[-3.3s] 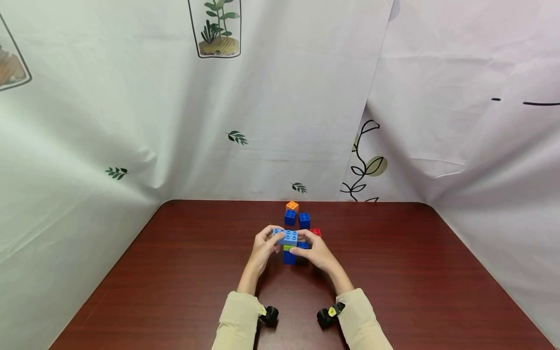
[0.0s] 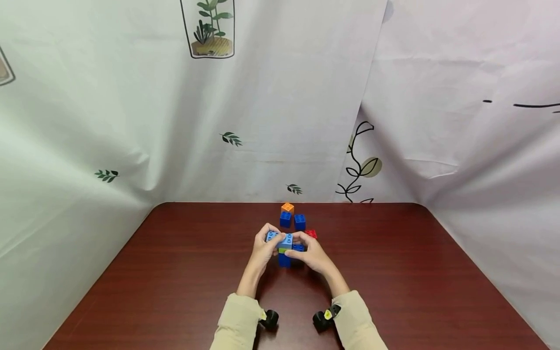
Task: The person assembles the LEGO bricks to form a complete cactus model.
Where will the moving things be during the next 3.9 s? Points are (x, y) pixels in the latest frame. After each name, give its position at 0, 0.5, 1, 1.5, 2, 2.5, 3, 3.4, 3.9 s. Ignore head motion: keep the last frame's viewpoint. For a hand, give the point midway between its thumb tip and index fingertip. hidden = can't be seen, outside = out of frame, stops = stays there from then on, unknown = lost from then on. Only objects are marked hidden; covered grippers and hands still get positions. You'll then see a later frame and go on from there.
right hand: (283, 248) (283, 247) (283, 248) (283, 247) (283, 248) (286, 243) (303, 234) (311, 236) (305, 246)

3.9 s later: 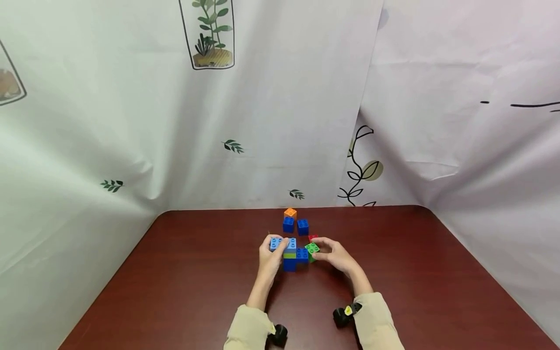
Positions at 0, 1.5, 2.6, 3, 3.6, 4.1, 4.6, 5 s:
green square brick: (312, 252) (315, 255) (314, 252) (314, 251) (315, 241) stops
right hand: (308, 250) (310, 259) (308, 254) (308, 252) (309, 242) stops

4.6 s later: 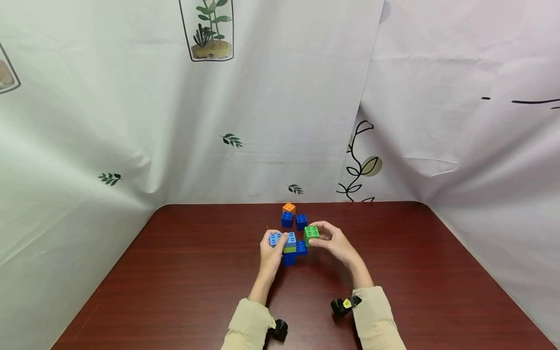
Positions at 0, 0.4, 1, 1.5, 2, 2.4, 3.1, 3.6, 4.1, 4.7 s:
light blue long brick: (283, 239) (284, 239) (286, 239) (288, 239) (296, 242) (296, 242) (297, 244) (295, 246) stops
dark blue and lime brick assembly: (291, 256) (291, 256) (294, 256) (295, 256) (304, 259) stops
green square brick: (312, 234) (311, 233) (310, 231) (311, 229) (309, 227) (304, 227) (294, 227) (292, 230) stops
left hand: (281, 238) (282, 237) (286, 241) (286, 243) (293, 244) stops
right hand: (306, 235) (305, 234) (305, 232) (305, 229) (303, 227) (299, 228) (289, 227) (286, 230) stops

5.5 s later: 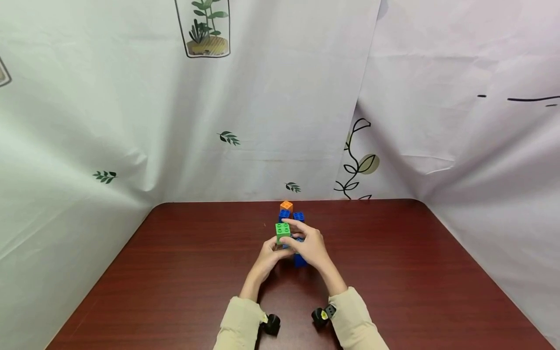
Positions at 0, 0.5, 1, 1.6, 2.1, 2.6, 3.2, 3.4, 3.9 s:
right hand: (277, 231) (276, 233) (277, 233) (278, 234) (278, 234) (280, 233) (295, 220) (299, 218) (310, 220)

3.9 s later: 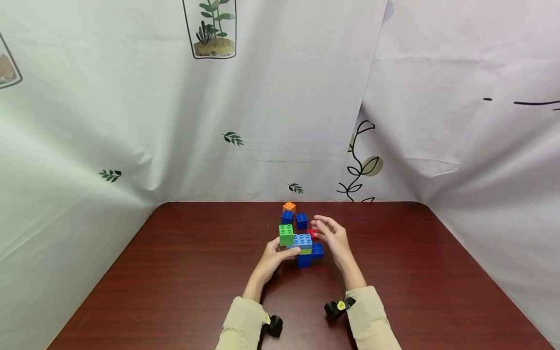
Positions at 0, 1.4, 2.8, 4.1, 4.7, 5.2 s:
light blue long brick: (297, 241) (300, 241) (290, 240) (287, 238) stops
green square brick: (286, 233) (289, 235) (279, 233) stops
left hand: (294, 245) (298, 244) (287, 243) (284, 240) stops
right hand: (313, 221) (315, 234) (309, 232) (310, 234) stops

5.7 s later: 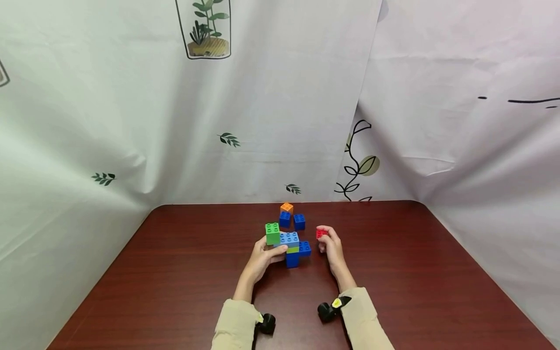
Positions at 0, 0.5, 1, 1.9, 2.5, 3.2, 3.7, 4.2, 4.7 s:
small red brick: (321, 233) (318, 233) (315, 236) (310, 239) stops
right hand: (316, 236) (312, 234) (309, 236) (303, 239) stops

